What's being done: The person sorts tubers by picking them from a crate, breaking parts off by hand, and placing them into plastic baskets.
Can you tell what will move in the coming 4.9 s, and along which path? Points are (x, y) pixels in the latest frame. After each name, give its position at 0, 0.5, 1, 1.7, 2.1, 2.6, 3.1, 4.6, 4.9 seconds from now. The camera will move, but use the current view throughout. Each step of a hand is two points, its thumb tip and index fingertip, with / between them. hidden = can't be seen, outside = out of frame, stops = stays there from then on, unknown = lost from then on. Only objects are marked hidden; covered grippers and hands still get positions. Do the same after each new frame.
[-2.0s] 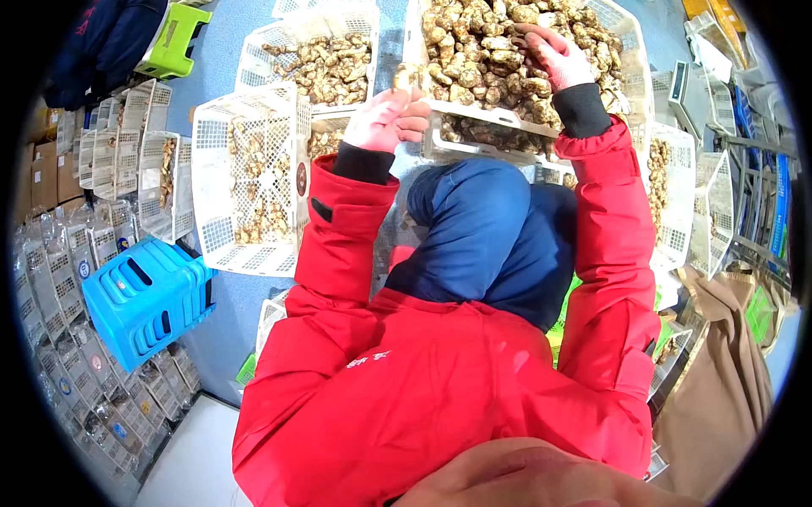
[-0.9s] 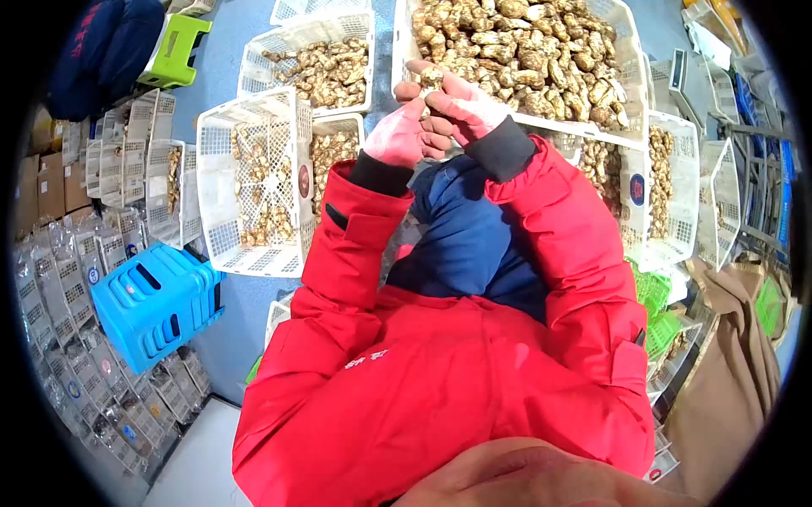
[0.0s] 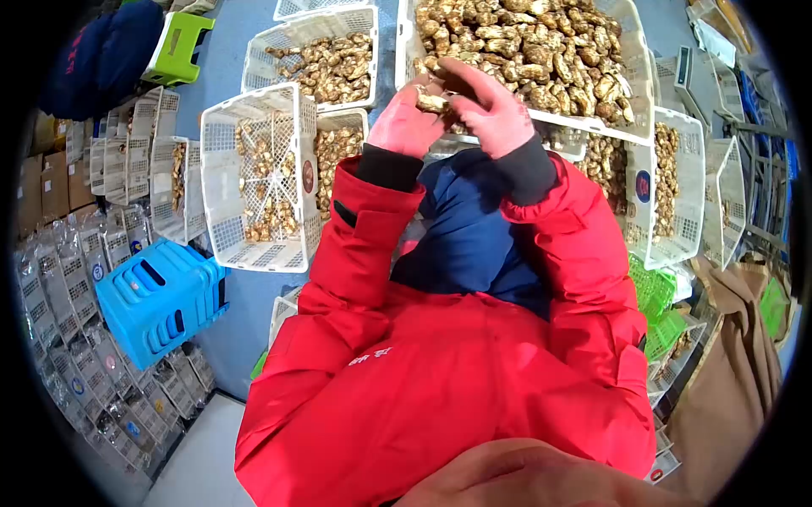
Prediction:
small brown-capped tuber: (433, 101) (430, 102) (467, 81) (479, 80) (622, 115) hidden hidden hidden hidden
plump pale tuber: hidden hidden hidden hidden hidden (551, 60) (466, 92) hidden hidden
long pale-stemmed tuber: hidden hidden hidden hidden hidden hidden hidden (541, 67) (481, 81)
left hand: (422, 95)/(434, 78) (406, 92)/(427, 78) (406, 92)/(430, 82) (404, 94)/(423, 82) (388, 93)/(413, 76) (410, 94)/(432, 83) (457, 96)/(466, 92) (438, 109)/(443, 99) (485, 109)/(471, 78)
right hand: (459, 100)/(448, 64) (449, 117)/(445, 85) (489, 98)/(477, 74) (501, 87)/(483, 70) (630, 136)/(618, 117) (541, 64)/(559, 52) (518, 114)/(515, 81) (546, 73)/(538, 52) (502, 65)/(489, 53)

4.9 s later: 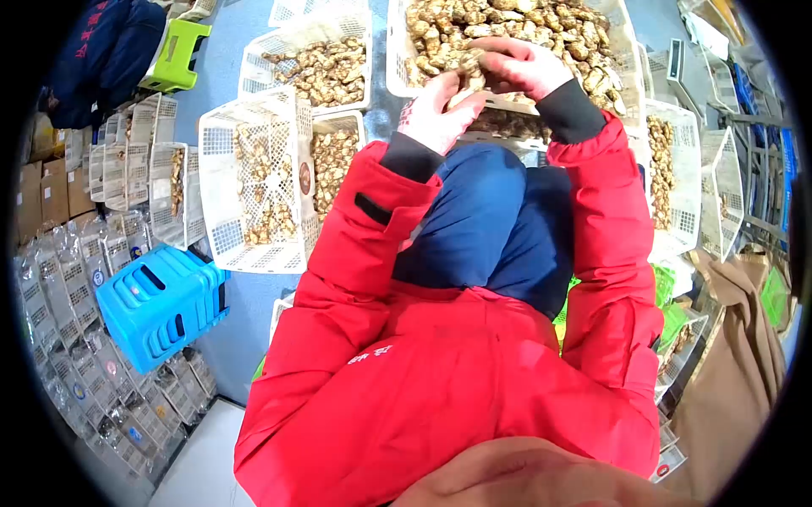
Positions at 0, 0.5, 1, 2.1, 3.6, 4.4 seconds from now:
long pale-stemmed tuber: (468, 76) (429, 100) (336, 89) hidden hidden hidden
cream and brown tuber: hidden hidden hidden hidden (485, 84) (383, 85)
left hand: (473, 103)/(460, 74) (415, 94)/(441, 96) (324, 80)/(345, 77) (469, 88)/(487, 86) (487, 90)/(494, 81) (353, 84)/(381, 67)
right hand: (488, 59)/(476, 48) (485, 53)/(467, 46) (522, 65)/(514, 46) (503, 95)/(507, 62) (555, 58)/(552, 41) (542, 63)/(546, 47)

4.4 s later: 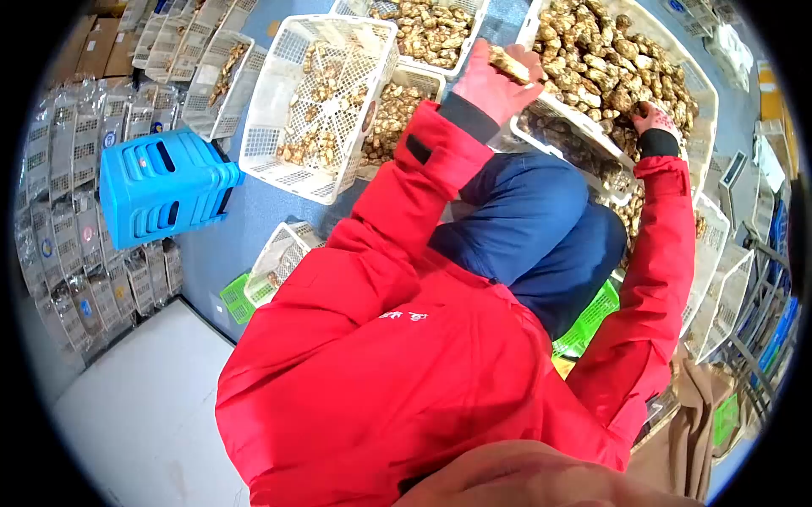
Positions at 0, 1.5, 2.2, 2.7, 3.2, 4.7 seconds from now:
cream and brown tuber: (510, 65) (530, 111) (613, 108) (651, 146) hidden hidden
left hand: (483, 50)/(516, 49) (525, 86)/(539, 88) (549, 90)/(573, 99) (551, 103)/(572, 109) (549, 98)/(572, 103) (613, 150)/(615, 139)
right hand: (636, 116)/(644, 105) (650, 110)/(642, 94) (614, 128)/(621, 95) (658, 161)/(662, 127) (690, 218)/(701, 213) (670, 174)/(671, 152)

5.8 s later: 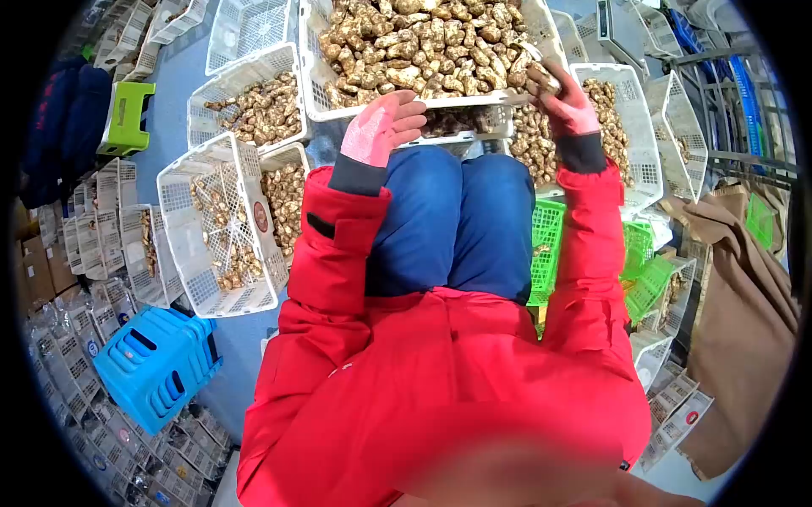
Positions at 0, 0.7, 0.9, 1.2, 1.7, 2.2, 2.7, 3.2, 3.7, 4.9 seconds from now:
elongated mottled tuber: hidden (490, 34) (469, 38) (401, 85) (400, 81) (527, 51) hidden hidden hidden hidden
stubby mottled tuber: hidden hidden hidden hidden hidden hidden (455, 50) (454, 57) (404, 88) (397, 94)
left hand: (387, 98)/(410, 98) (378, 98)/(397, 94) (395, 98)/(411, 89) (367, 79)/(373, 64) (361, 84)/(372, 74) (367, 86)/(385, 80) (358, 90)/(376, 83) (369, 94)/(389, 88) (382, 98)/(390, 89) (360, 97)/(381, 65)
right hand: (546, 98)/(544, 65) (489, 38)/(490, 24) (495, 50)/(480, 35) (436, 85)/(412, 74) (431, 90)/(407, 68) (528, 76)/(529, 60) (466, 53)/(454, 44) (470, 51)/(445, 44) (422, 95)/(402, 60) (406, 99)/(394, 74)

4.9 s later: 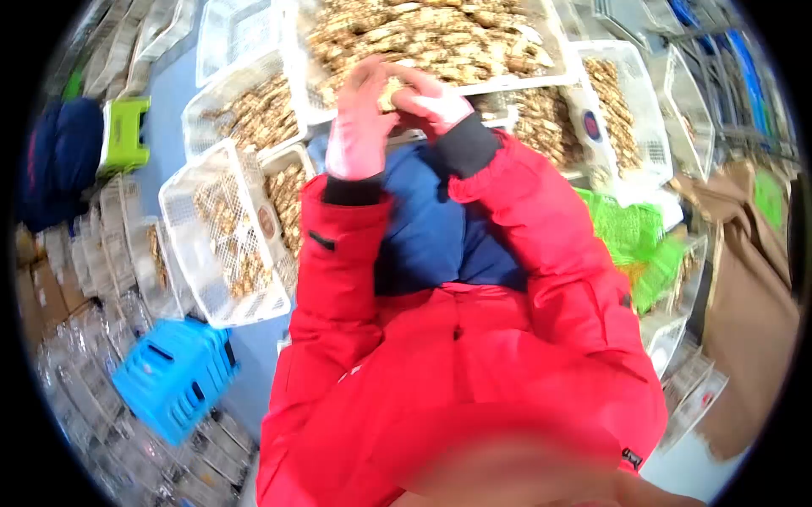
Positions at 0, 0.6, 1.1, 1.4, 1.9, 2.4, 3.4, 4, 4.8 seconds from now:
short pale tuber: hidden hidden (460, 53) (461, 62) (451, 51) (423, 79) hidden hidden hidden
dark brown tuber: hidden hidden hidden hidden hidden hidden (507, 47) (482, 39) hidden
left hand: (349, 100)/(370, 62) (331, 99)/(358, 82) (344, 98)/(371, 87) (372, 97)/(393, 89) (397, 99)/(417, 88) (409, 97)/(420, 92) (398, 93)/(417, 87) (390, 93)/(406, 88) (391, 95)/(404, 88)
right hand: (399, 96)/(386, 71) (631, 99)/(623, 89) (460, 65)/(463, 54) (456, 68)/(459, 53) (469, 48)/(448, 31) (427, 90)/(413, 59) (503, 49)/(498, 32) (485, 51)/(477, 37) (509, 41)/(524, 25)

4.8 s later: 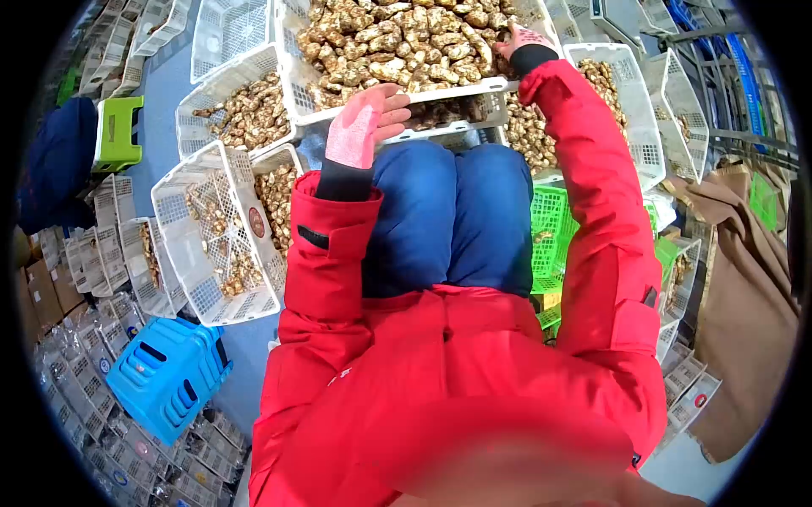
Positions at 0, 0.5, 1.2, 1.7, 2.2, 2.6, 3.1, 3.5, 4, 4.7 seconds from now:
large long brown tuber: hidden (460, 49) (243, 129) hidden hidden hidden hidden hidden hidden hidden
thick pale-stemmed tuber: hidden hidden hidden (478, 41) (364, 98) hidden hidden hidden hidden hidden
small tan tuber: hidden hidden hidden hidden hidden (498, 29) (519, 50) (524, 50) (618, 139) hidden
left hand: (378, 97)/(392, 89) (418, 92)/(447, 89) (226, 134)/(240, 129) (359, 108)/(378, 96) (351, 97)/(380, 93) (219, 112)/(244, 100) (332, 92)/(359, 84) (324, 95)/(353, 85) (280, 105)/(288, 90) (311, 96)/(274, 92)
right hand: (502, 41)/(517, 25) (485, 62)/(479, 31) (476, 45)/(483, 28) (476, 47)/(477, 32) (450, 85)/(430, 65) (493, 35)/(494, 21) (526, 66)/(511, 34) (526, 59)/(525, 38) (623, 138)/(618, 128) (550, 165)/(554, 165)

